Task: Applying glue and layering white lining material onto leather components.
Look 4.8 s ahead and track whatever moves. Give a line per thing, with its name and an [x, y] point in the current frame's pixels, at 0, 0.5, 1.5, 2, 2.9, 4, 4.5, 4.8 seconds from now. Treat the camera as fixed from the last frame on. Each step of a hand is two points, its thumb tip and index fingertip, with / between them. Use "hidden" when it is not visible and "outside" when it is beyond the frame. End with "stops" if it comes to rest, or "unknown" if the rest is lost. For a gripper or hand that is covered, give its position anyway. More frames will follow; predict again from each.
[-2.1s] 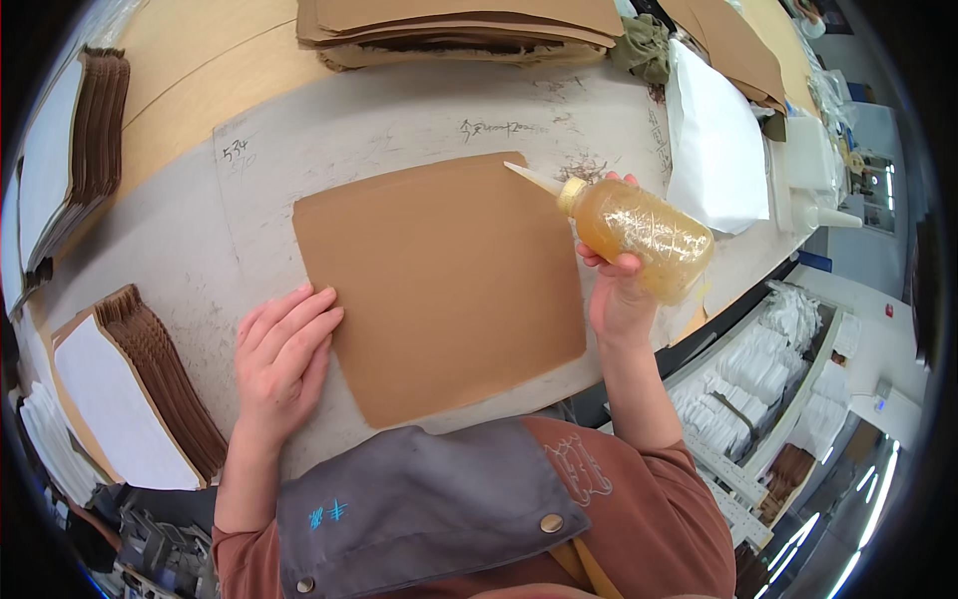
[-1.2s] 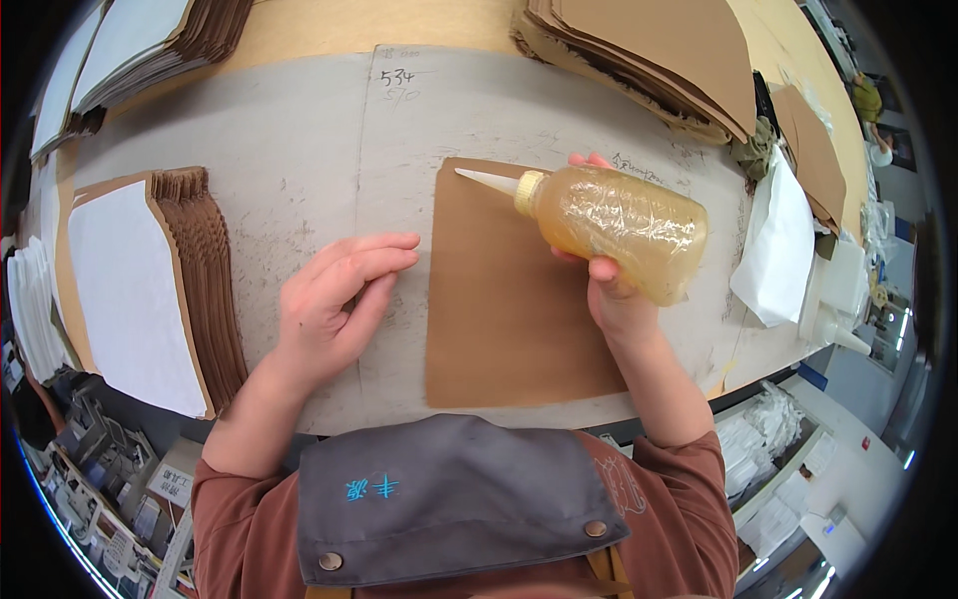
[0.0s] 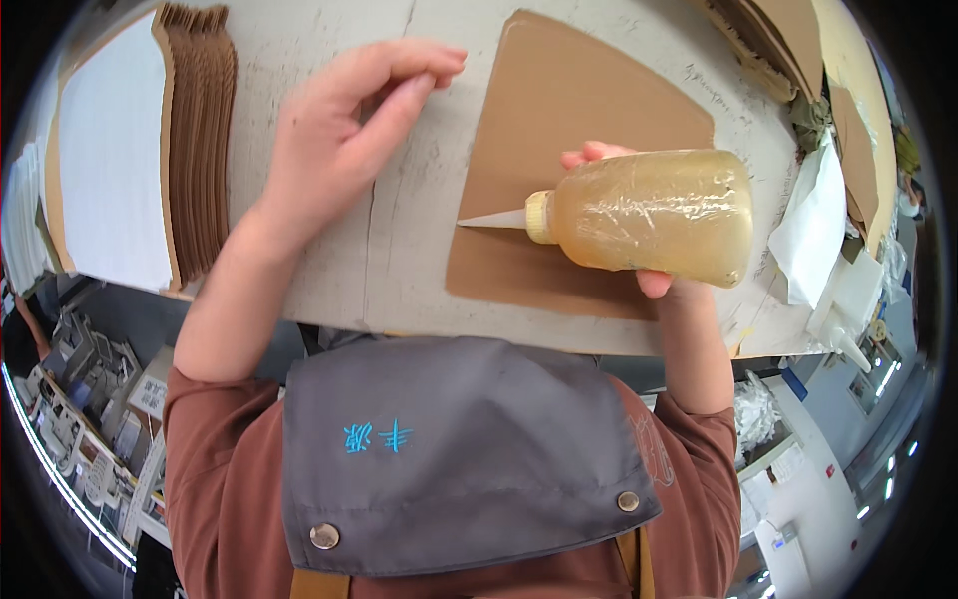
amber glue squeeze bottle: [641, 214] [629, 270] [802, 195] [806, 219] [801, 245] [774, 308] [750, 335] [766, 335]
left hand: [417, 82]/[448, 67] [414, 76]/[451, 60] [310, 236]/[326, 208] [310, 236]/[324, 208] unknown
right hand: [647, 317]/[593, 143] [637, 375]/[586, 209] [802, 236]/[799, 144] [799, 264]/[802, 166] [796, 299]/[795, 193] [771, 363]/[760, 248] [748, 394]/[736, 283] [771, 388]/[766, 272]

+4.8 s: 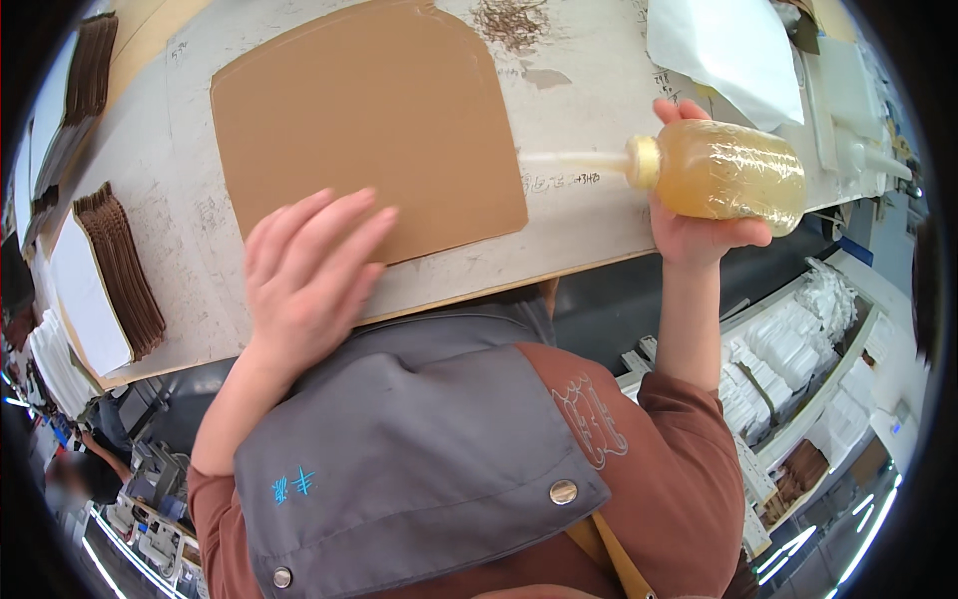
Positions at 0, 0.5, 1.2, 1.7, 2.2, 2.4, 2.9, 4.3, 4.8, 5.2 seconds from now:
amber glue squeeze bottle: [721, 174] [692, 254] [677, 153] [664, 106] [677, 190] [678, 223] [663, 286] [389, 351] [404, 379] [473, 379]
left hand: [356, 262]/[363, 208] [398, 313]/[434, 293] [211, 287]/[211, 264] [211, 288]/[212, 267] [211, 286]/[213, 267] [212, 286]/[214, 267] [215, 285]/[217, 266] [256, 297]/[258, 280] [261, 297]/[265, 275] [260, 295]/[265, 275]
right hand: [767, 247]/[679, 97] [704, 328]/[685, 163] [674, 211]/[651, 74] [650, 153]/[644, 48] [678, 263]/[648, 119] [676, 305]/[648, 153] [636, 358]/[661, 215] [371, 417]/[353, 276] [380, 405]/[358, 318] [435, 416]/[442, 312]

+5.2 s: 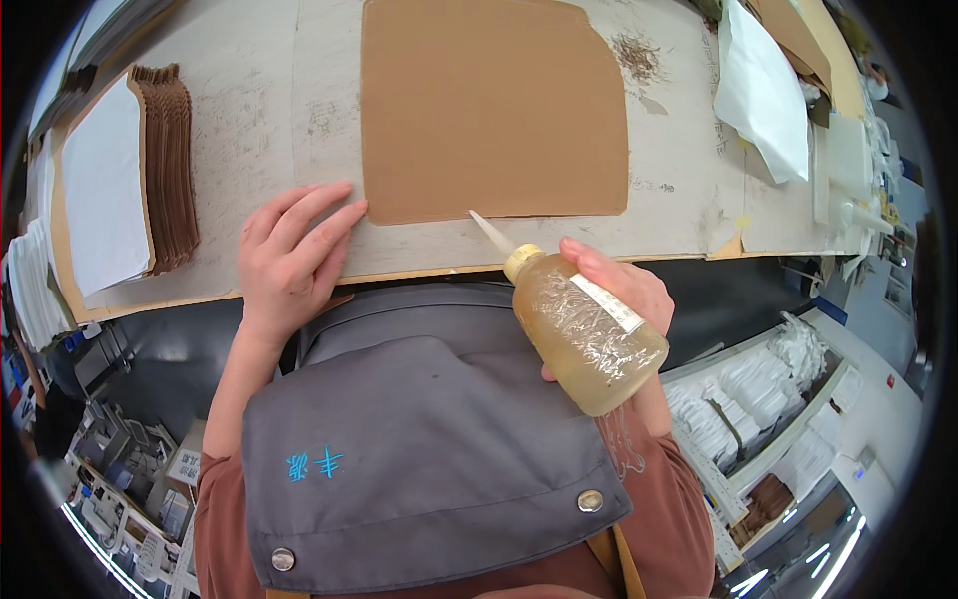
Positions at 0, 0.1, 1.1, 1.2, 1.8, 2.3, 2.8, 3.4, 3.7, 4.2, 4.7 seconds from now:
amber glue squeeze bottle: [585, 329] [604, 330] [682, 300] [667, 288] [734, 131] outside outside outside [708, 87] [691, 84] [632, 41]
left hand: [337, 229]/[360, 205] [335, 228]/[358, 204] [327, 222]/[342, 203] [325, 225]/[340, 207] [339, 242]/[328, 243] [338, 246]/[331, 241] [339, 249]/[330, 243] [333, 246]/[327, 242] stops
right hand: [527, 373]/[574, 263] [544, 373]/[596, 263] [646, 346]/[682, 243] [630, 343]/[665, 229] [769, 214]/[723, 81] outside outside [689, 28]/[590, 13] [737, 111]/[698, 90] [707, 98]/[687, 90] [654, 63]/[634, 56]

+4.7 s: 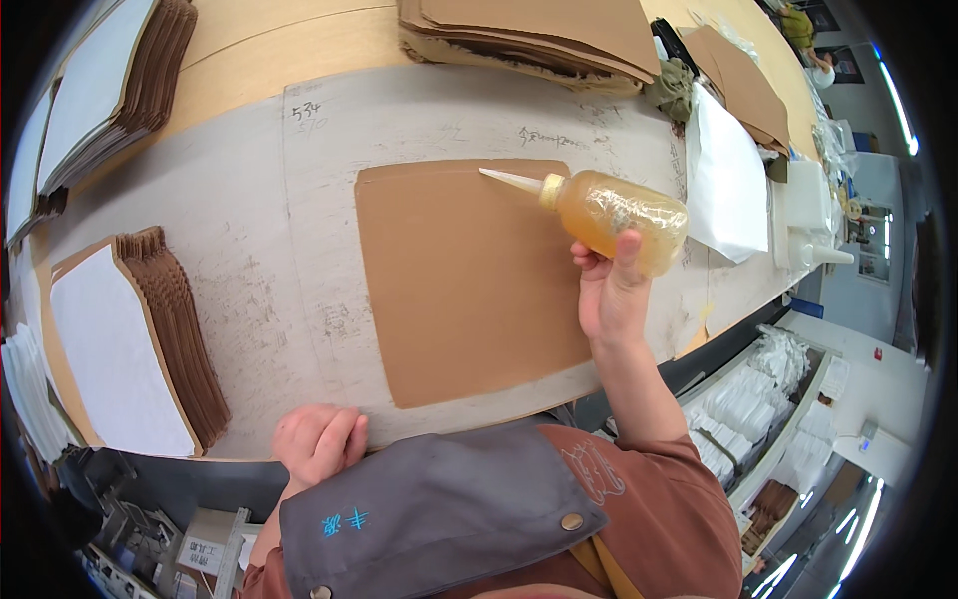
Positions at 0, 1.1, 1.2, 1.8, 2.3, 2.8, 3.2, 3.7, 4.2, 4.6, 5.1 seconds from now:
amber glue squeeze bottle: [617, 220] [612, 215] [703, 235] [752, 279] [760, 286] stops
white lining sheet: [728, 177] [728, 177] [728, 177] [728, 177] [728, 177] [728, 184] [727, 196] [715, 185] [695, 169] [705, 183] [688, 189]
left hand: [356, 412]/[353, 414] [337, 408]/[334, 408] [327, 400]/[327, 401] [313, 389]/[303, 376] [464, 345]/[496, 345] [652, 182]/[704, 171] [686, 195]/[713, 211] [673, 174]/[671, 162] [662, 154]/[635, 120] [660, 157]/[636, 131] [678, 124]/[675, 155]
right hand: [633, 232]/[611, 203] [610, 268]/[607, 189] [718, 269]/[673, 210] [747, 252]/[759, 266] [701, 240]/[727, 210] [703, 236]/[718, 220] [729, 249]/[740, 232] [754, 229]/[753, 218] [746, 187]/[757, 172] [696, 211]/[713, 190] [697, 234]/[711, 223]

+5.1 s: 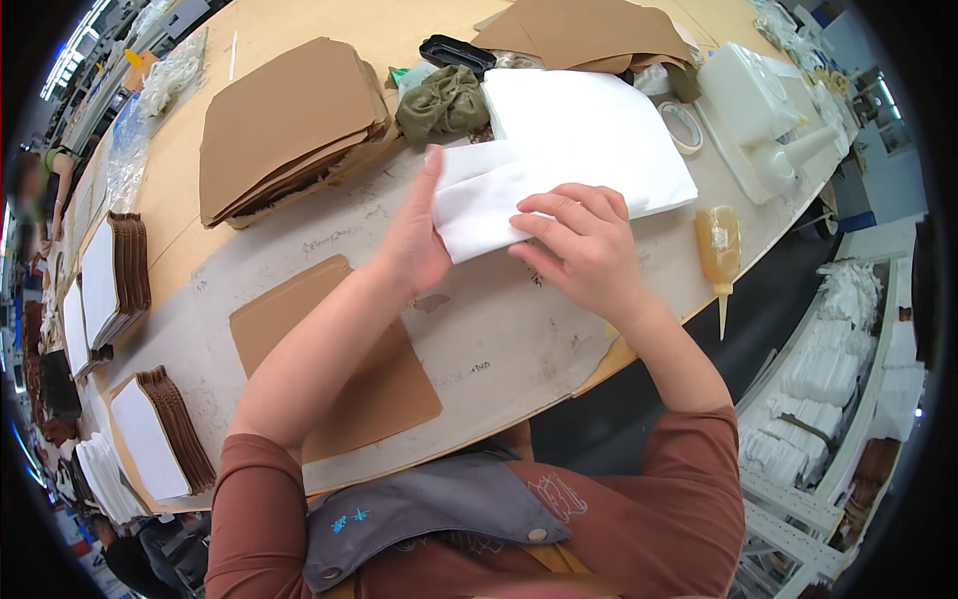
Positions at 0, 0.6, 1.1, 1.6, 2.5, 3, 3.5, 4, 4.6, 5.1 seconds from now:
white lining sheet: [516, 195] [458, 268] [342, 377] [314, 353] [314, 339] [309, 337] [315, 338] [304, 335] [330, 328] [327, 335]
left hand: [429, 149]/[488, 168] [362, 295]/[380, 264] [276, 399]/[263, 363] [256, 374]/[252, 360] [258, 359]/[257, 344] [253, 359]/[251, 344] [260, 360]/[256, 344] [261, 353]/[250, 327] [330, 330]/[326, 292] [323, 337]/[307, 280]
right hand: [526, 244]/[529, 224] [550, 236]/[548, 189] [424, 343]/[413, 299] [382, 325]/[365, 313] [379, 296]/[367, 281] [374, 299]/[364, 287] [379, 295]/[369, 284] [369, 302]/[365, 288] [364, 292]/[380, 264] [366, 287]/[375, 279]

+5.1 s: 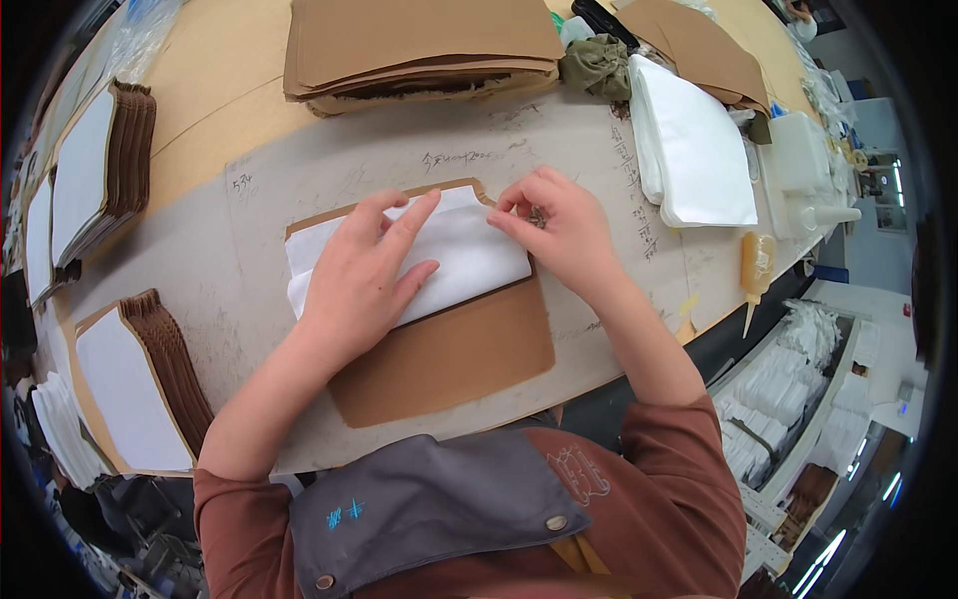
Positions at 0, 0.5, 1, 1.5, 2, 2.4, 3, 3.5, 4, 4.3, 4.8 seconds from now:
white lining sheet: [427, 267] [408, 264] [420, 301] [406, 266] [392, 224] [411, 304] [419, 298] [418, 301] [416, 302] [416, 293] [416, 293]
left hand: [423, 269]/[431, 197] [309, 320]/[303, 252] [324, 399]/[348, 374] [293, 320]/[308, 287] [250, 249]/[261, 205] [312, 397]/[330, 384] [328, 413]/[351, 394] [334, 421]/[353, 400] [393, 413]/[415, 383] [497, 407]/[521, 341] [492, 417]/[514, 356]
right hand: [495, 221]/[504, 214] [539, 275]/[544, 256] [562, 336]/[531, 329] [545, 276]/[527, 265] [547, 211]/[534, 196] [570, 335]/[546, 331] [547, 346]/[534, 344] [539, 353]/[532, 349] [533, 375]/[533, 355] [536, 381]/[531, 357] [546, 381]/[538, 360]

